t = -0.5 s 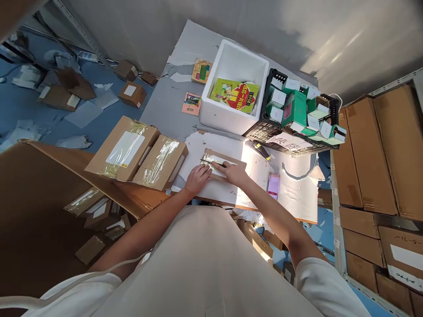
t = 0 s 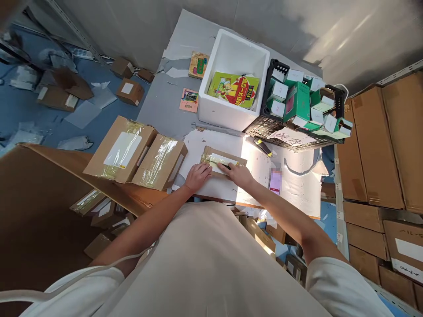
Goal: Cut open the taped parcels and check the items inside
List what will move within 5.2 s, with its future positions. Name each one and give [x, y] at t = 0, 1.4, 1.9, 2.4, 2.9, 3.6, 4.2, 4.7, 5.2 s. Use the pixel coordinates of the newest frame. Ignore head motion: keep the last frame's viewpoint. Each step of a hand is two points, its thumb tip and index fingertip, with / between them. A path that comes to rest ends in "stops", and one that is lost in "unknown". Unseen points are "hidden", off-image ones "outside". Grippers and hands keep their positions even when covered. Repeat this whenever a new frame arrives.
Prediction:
small taped cardboard parcel: [223, 164] [228, 167] [226, 161] [229, 166] [227, 165] [226, 170] [227, 171] stops
red and black utility knife: [226, 166] [258, 188] [246, 182] [248, 178] [248, 189] [257, 179] [256, 181] [258, 185] [260, 194]
left hand: [211, 175]/[213, 170] [219, 177]/[222, 150] [227, 171]/[215, 150] [215, 174]/[214, 160] [222, 153]/[220, 142] [217, 182]/[219, 157] [221, 186]/[219, 158] stops
right hand: [227, 171]/[215, 163] [254, 191]/[247, 179] [244, 180]/[241, 176] [243, 175]/[242, 172] [243, 188]/[242, 184] [252, 181]/[252, 175] [255, 185]/[253, 173] [256, 191]/[250, 178] [260, 197]/[256, 184]

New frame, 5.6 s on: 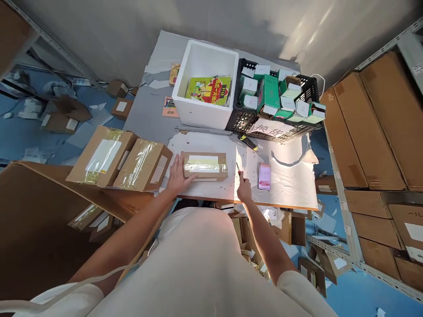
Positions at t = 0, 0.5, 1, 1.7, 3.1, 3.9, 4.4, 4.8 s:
small taped cardboard parcel: [205, 166] [202, 167] [203, 160] [203, 163] [202, 164] [200, 160] [190, 137] [190, 137]
red and black utility knife: [239, 173] [239, 177] [240, 182] stops
white foam wrapping: hidden hidden [200, 159] [200, 159] [202, 161] [206, 144] [179, 138] [191, 168]
green illustrated book: hidden hidden hidden hidden hidden hidden [178, 148] [191, 173]
left hand: [197, 175]/[184, 155] [192, 173]/[182, 162] [193, 176]/[177, 153] [180, 170]/[187, 149] [180, 177]/[191, 142] [188, 170]/[185, 136] [184, 172]/[188, 145] [176, 167]/[186, 158]
right hand: [238, 183]/[241, 171] [217, 169]/[224, 153] [218, 146]/[223, 139] [206, 183]/[203, 179] [220, 177]/[222, 168] [223, 152]/[222, 150] [192, 173]/[190, 160] [206, 168]/[205, 158]

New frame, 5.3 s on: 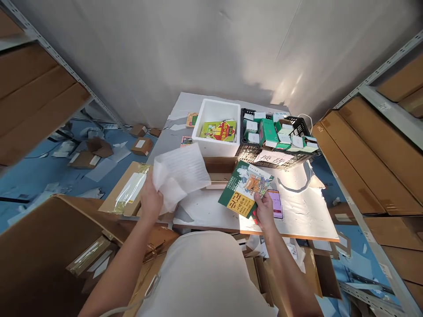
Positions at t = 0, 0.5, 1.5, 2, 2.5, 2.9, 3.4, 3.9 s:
white foam wrapping: [180, 174] [166, 183] [166, 183] [166, 183] [166, 183] [166, 183] [166, 183] [167, 178]
green illustrated book: [246, 188] [223, 176] [220, 184] [217, 170] [224, 181] [232, 182] [237, 181] [232, 126]
left hand: [159, 190]/[149, 172] [214, 196]/[213, 184] [212, 197]/[218, 196] [197, 187]/[204, 181] [206, 192]/[209, 185] [212, 196]/[220, 194] [209, 191]/[212, 192] [174, 196]/[158, 185]
right hand: [257, 192]/[256, 187] [228, 189]/[232, 178] [233, 170]/[235, 160] [242, 160]/[248, 157] [251, 168]/[247, 163] [249, 174]/[249, 170] [255, 172]/[247, 168] [243, 134]/[244, 130]

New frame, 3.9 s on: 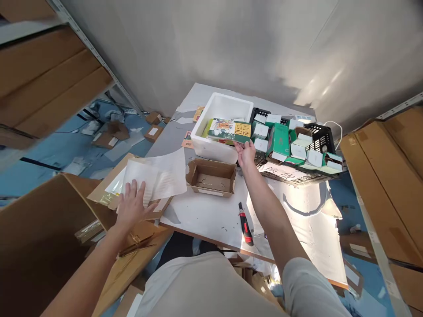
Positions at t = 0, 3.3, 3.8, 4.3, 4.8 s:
small taped cardboard parcel: [211, 177] outside outside hidden hidden
white foam wrapping: [155, 178] [229, 259] [254, 295] outside outside
left hand: [158, 199]/[145, 184] [268, 274]/[267, 276] outside [244, 274]/[244, 261] [134, 218]/[133, 221]
right hand: [246, 140]/[249, 135] outside outside outside [191, 191]/[195, 183]

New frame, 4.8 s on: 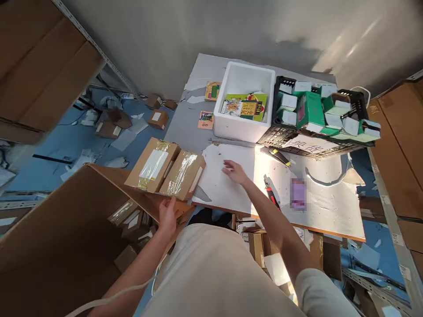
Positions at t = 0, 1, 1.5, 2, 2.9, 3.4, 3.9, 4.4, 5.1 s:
taped cardboard parcel with white labels: [183, 175] [239, 182] [235, 182] [236, 180] [235, 179] [236, 180] [234, 179] stops
left hand: [173, 197]/[171, 200] [223, 180]/[218, 168] [223, 195]/[219, 178] [220, 177]/[219, 178] unknown
right hand: [222, 169]/[222, 161] [255, 197]/[259, 194] [254, 201]/[257, 193] [258, 188]/[256, 184] [253, 197]/[252, 190] [259, 183]/[258, 190] [258, 192]/[255, 185] [256, 189]/[254, 192] [258, 184]/[252, 185]

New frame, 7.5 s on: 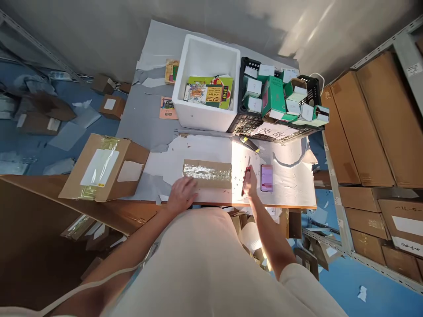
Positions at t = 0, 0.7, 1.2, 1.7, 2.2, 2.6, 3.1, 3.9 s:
red and black utility knife: [247, 178] [202, 173] [195, 172] [200, 173] [204, 173] [207, 173] [200, 172] [248, 182]
right hand: [248, 169]/[247, 164] [210, 177]/[197, 171] [204, 178]/[192, 172] [207, 179]/[194, 173] [214, 179]/[200, 174] [214, 178]/[201, 173] [206, 177]/[195, 171] [262, 187]/[243, 179]

